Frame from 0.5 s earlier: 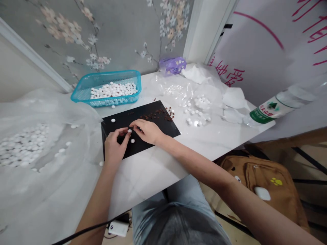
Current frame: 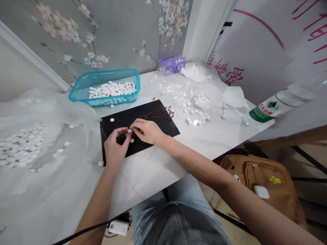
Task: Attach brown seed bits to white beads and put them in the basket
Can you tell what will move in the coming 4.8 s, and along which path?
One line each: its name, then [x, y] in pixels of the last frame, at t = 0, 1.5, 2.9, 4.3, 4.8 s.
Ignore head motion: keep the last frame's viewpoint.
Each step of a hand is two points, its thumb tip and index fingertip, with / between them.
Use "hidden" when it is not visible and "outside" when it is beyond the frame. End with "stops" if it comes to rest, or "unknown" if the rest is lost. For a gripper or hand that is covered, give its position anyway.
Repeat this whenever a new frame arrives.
white bead: [130, 131] [127, 130] [127, 131] [109, 130] [120, 132]
left hand: [130, 134]/[127, 130] [127, 133]/[117, 137] [127, 133]/[116, 134] [108, 134]/[106, 130] [119, 134]/[117, 132]
right hand: [134, 128]/[129, 130] [131, 133]/[123, 125] [130, 134]/[131, 132] [132, 124]/[132, 126] [124, 131]/[125, 132]

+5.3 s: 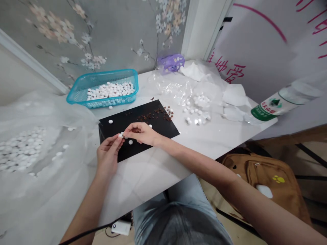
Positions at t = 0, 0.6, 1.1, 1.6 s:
right hand: [123, 135]/[125, 135] [122, 136]/[126, 136] [121, 137]/[126, 136] [120, 141]/[122, 138]

